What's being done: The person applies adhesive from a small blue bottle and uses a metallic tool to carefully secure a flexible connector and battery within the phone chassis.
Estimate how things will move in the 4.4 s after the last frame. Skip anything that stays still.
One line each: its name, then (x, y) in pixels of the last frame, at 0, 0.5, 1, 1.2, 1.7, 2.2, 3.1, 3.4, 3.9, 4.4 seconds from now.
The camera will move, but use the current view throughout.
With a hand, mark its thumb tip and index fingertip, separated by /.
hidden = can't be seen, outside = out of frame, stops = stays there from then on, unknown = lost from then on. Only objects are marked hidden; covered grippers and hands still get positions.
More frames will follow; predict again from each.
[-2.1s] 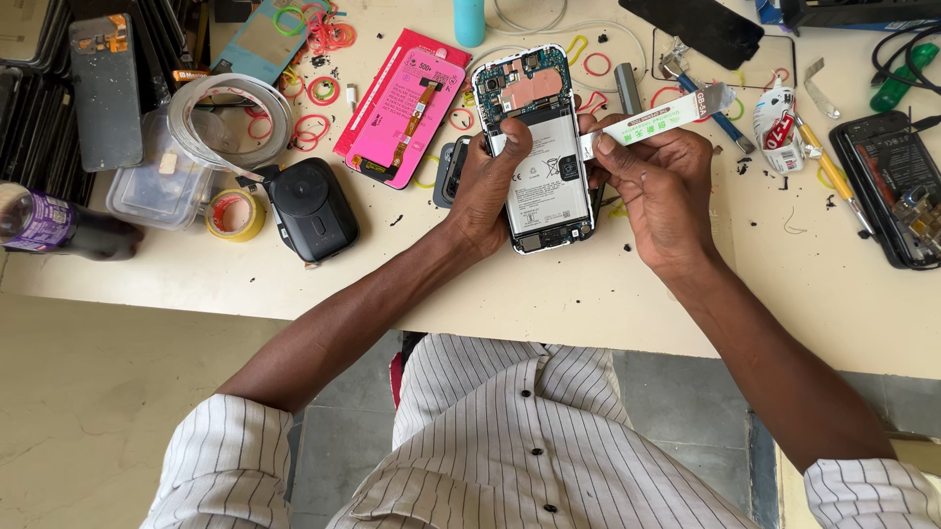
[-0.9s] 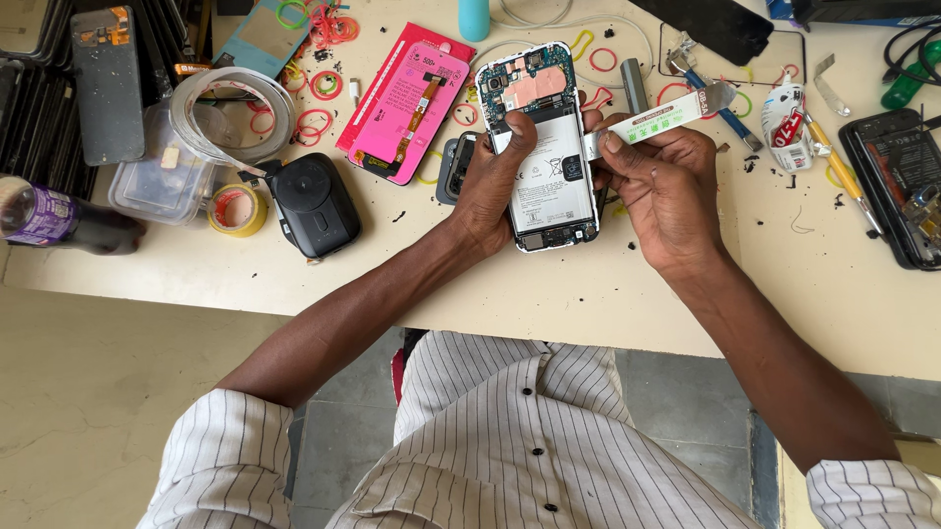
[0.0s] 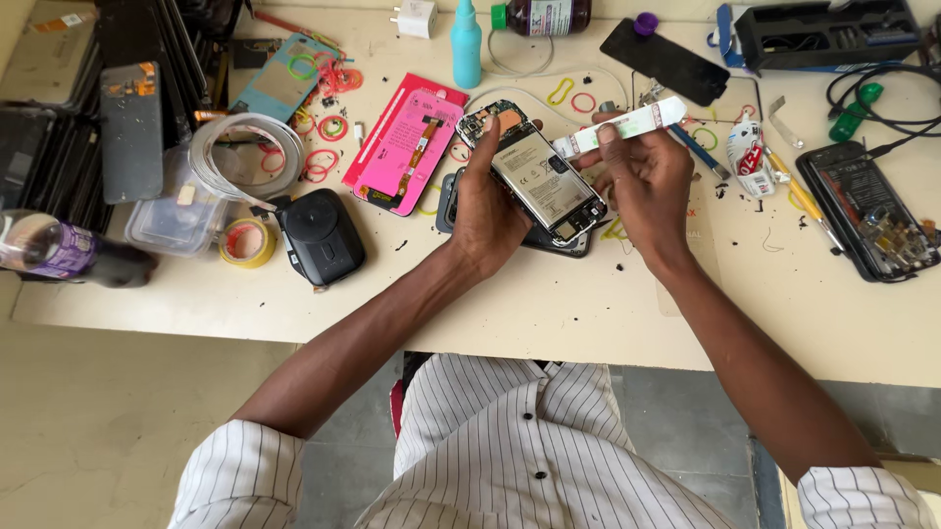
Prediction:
opened phone chassis with battery: (535, 172) (503, 158) (471, 155) (476, 157) (476, 150) (493, 153) (508, 145) (516, 148) stops
flat metal pry tool with white and green label: (620, 128) (581, 98) (542, 82) (544, 87) (546, 80) (573, 99) (573, 66) (574, 59) (566, 58) (568, 64)
small blue nozzle bottle: (466, 49) (466, 49) (466, 49) (466, 49) (422, 66) outside (588, 90) (578, 101) (588, 96) (587, 96)
left hand: (484, 123)/(539, 126) (422, 119)/(501, 102) (410, 121)/(464, 99) (417, 121)/(470, 103) (424, 116)/(467, 106) (452, 119)/(492, 107) (477, 109)/(503, 100) (488, 109)/(513, 99) (481, 111)/(520, 108) (482, 114)/(510, 106)
right hand: (605, 135)/(596, 127) (697, 75)/(636, 132) (482, 83)/outside (473, 81)/outside (456, 95)/(465, 0) (460, 41)/(465, 4) (612, 87)/(589, 72) (592, 105)/(584, 83) (588, 113)/(605, 85) (617, 107)/(604, 93)

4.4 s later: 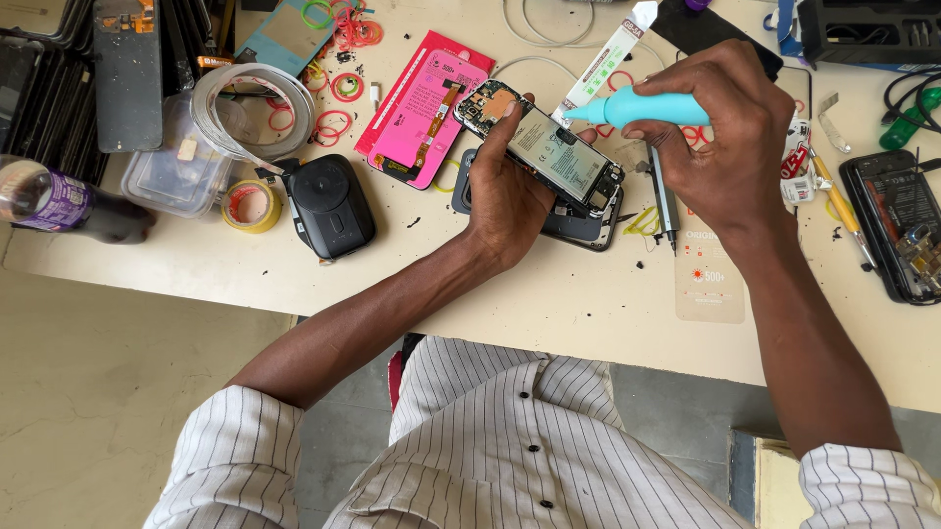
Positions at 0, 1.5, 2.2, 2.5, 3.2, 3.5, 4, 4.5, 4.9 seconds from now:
opened phone chassis with battery: (541, 148) (534, 152) (534, 152) (548, 157) (555, 158) (560, 160) (563, 173) (563, 167) (550, 155)
flat metal pry tool with white and green label: (606, 63) (612, 69) (608, 68) (647, 90) (661, 129) (679, 118) (679, 107) (671, 137) (659, 152)
small blue nozzle bottle: (644, 109) (637, 68) (631, 82) stops
left hand: (510, 111)/(537, 102) (523, 114)/(540, 93) (528, 114)/(539, 89) (562, 140)/(565, 98) (592, 174)/(585, 135) (593, 178)/(588, 134) (589, 189)/(591, 162) (593, 187)/(592, 159) (586, 173)/(579, 144)
right hand: (656, 115)/(646, 99) (605, 90)/(646, 53) (674, 76)/(704, 33) (617, 126)/(630, 107) (602, 139)/(610, 135) (609, 137)/(617, 135) (605, 126)/(613, 124) (607, 131)/(623, 129) (602, 145)/(613, 144)

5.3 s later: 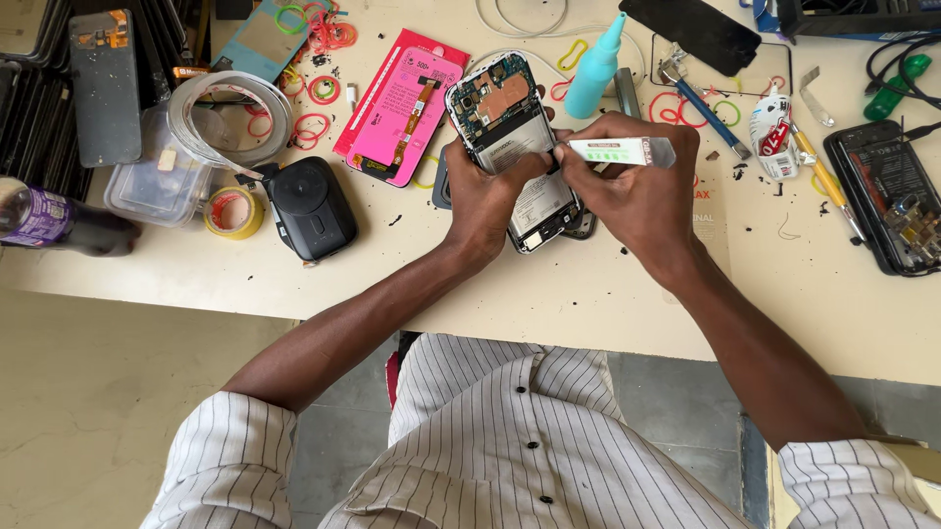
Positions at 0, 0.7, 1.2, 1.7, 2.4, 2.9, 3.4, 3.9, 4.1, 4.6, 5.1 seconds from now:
flat metal pry tool with white and green label: (616, 150) (629, 137) (634, 137) (626, 139) (627, 142) (624, 143) (626, 144) (627, 145) (627, 145) (626, 144) (633, 141)
left hand: (546, 161)/(541, 122) (528, 125)/(523, 91) (505, 100)/(525, 83) (496, 95)/(530, 83) (493, 94)/(535, 82) (490, 94)/(538, 80) (495, 96)/(540, 80) (496, 97)/(541, 81) (496, 99)/(540, 83) (514, 108)/(539, 83) (552, 150)/(551, 96)
right hand: (564, 149)/(570, 146) (563, 165)/(574, 146) (573, 164)/(577, 149) (579, 166)/(577, 151) (579, 167)/(577, 154) (580, 167)/(577, 158) (583, 168)/(578, 156) (583, 169)/(578, 157) (582, 170)/(578, 155) (582, 168)/(575, 155) (573, 152)/(582, 137)

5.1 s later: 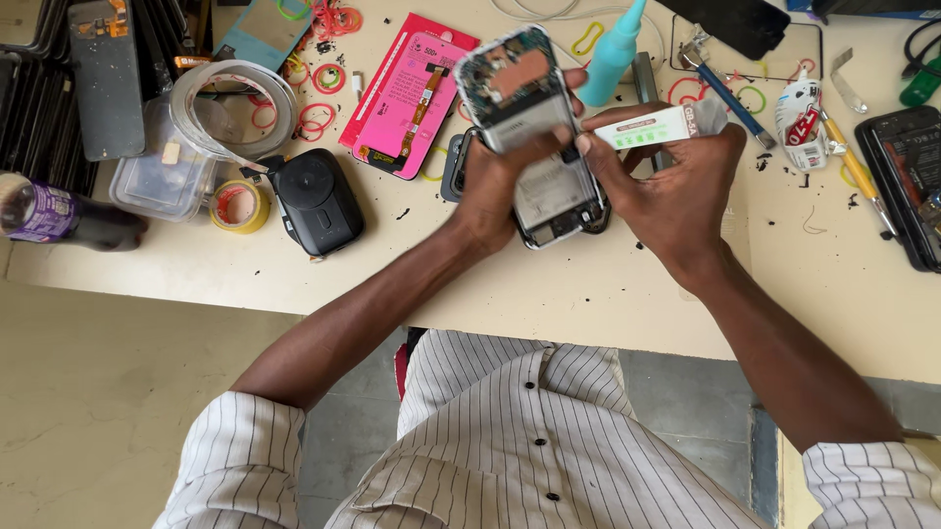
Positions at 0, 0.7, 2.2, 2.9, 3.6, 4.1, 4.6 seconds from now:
opened phone chassis with battery: (532, 137) (551, 158) (542, 153) (547, 154) (520, 131) (541, 132) (547, 138)
flat metal pry tool with white and green label: (650, 131) (676, 104) (650, 104) (682, 97) (574, 28) (574, 29) (586, 33)
small blue nozzle bottle: (610, 57) (610, 57) (610, 57) (610, 57) (614, 49) (653, 70) (643, 76)
left hand: (564, 140)/(564, 82) (597, 173)/(589, 132) (550, 111)/(577, 105) (573, 119)/(574, 105) (431, 81)/(530, 66) (432, 91)/(539, 73) (448, 99)/(543, 84)
right hand: (586, 142)/(596, 126) (597, 121)/(604, 112) (605, 116)/(594, 100) (593, 125)/(613, 110) (587, 83)/outside (625, 93)/(661, 21) (649, 94)/(636, 64)

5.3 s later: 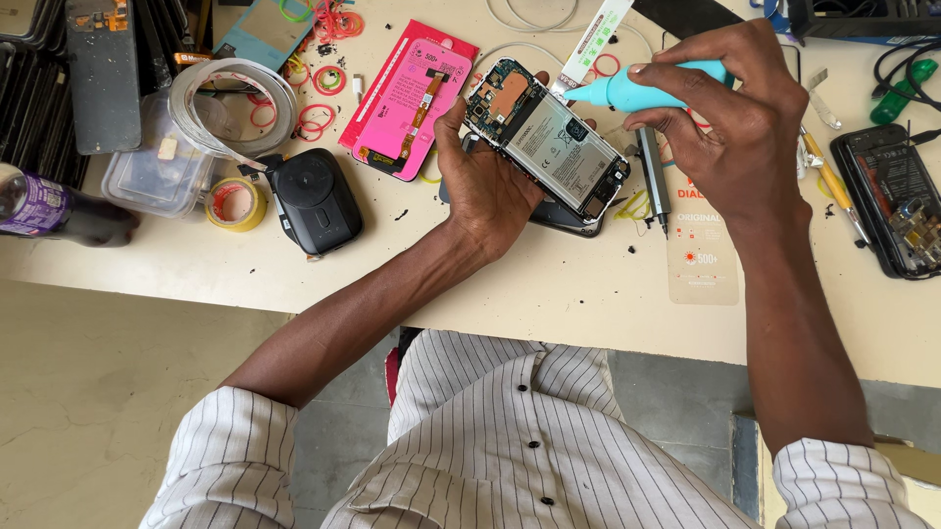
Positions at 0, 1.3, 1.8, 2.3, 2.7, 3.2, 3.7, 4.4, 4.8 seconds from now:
opened phone chassis with battery: (545, 138) (541, 132) (540, 148) (536, 147) (540, 144) (551, 160) (545, 155) stops
flat metal pry tool with white and green label: (594, 41) (598, 40) (632, 61) (626, 53) (647, 62) (658, 108) (647, 126) (655, 118) (645, 124)
small blue nozzle bottle: (651, 87) (740, 39) (620, 71) (611, 67) stops
left hand: (455, 102)/(541, 89) (446, 100)/(532, 92) (453, 94)/(551, 81) (446, 94)/(542, 78) (457, 86)/(559, 80) (474, 82)/(571, 84) (469, 86)/(561, 85) (447, 85)/(569, 82) (453, 73)/(581, 82)
right hand: (652, 109)/(642, 79) (730, 35)/(754, 4) (606, 101)/(624, 65) (610, 95)/(644, 26) (619, 100)/(649, 56) (585, 127)/(595, 112) (586, 134)/(593, 120) (596, 140)/(610, 115) (603, 148)/(603, 133)

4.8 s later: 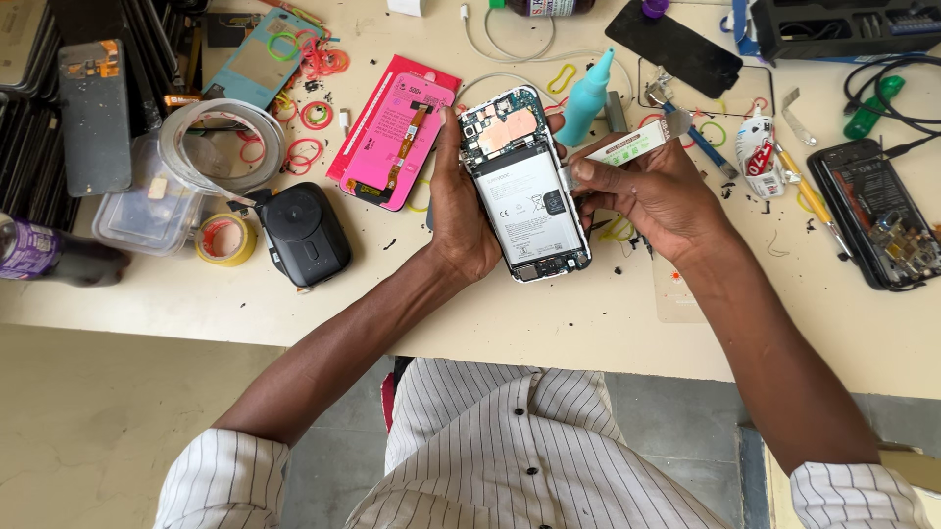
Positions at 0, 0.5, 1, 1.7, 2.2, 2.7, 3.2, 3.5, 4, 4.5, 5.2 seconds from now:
opened phone chassis with battery: (523, 184) (497, 156) (501, 163) (504, 167) (507, 168) (510, 157) (531, 183) (532, 187) (535, 190) (537, 195) (525, 172)
flat metal pry tool with white and green label: (622, 150) (610, 172) (619, 157) (616, 165) (618, 167) (638, 153) (653, 140) (650, 146) (639, 143) (637, 151) (642, 171)
left hand: (437, 108)/(558, 113) (405, 107)/(504, 89) (406, 106)/(508, 98) (416, 104)/(517, 107) (419, 103)/(520, 109) (422, 99)/(525, 90) (464, 113)/(562, 121) (469, 112)/(568, 130) (467, 105)/(578, 133) (475, 103)/(583, 139) (447, 102)/(540, 102)
right hand: (583, 174)/(583, 159) (558, 180)/(565, 167) (571, 190)/(574, 153) (574, 203)/(575, 191) (573, 204)/(575, 192) (570, 170)/(584, 151) (584, 152)/(607, 131) (576, 159)/(603, 136) (585, 163)/(588, 156) (586, 171)/(592, 156) (568, 170)/(583, 164)

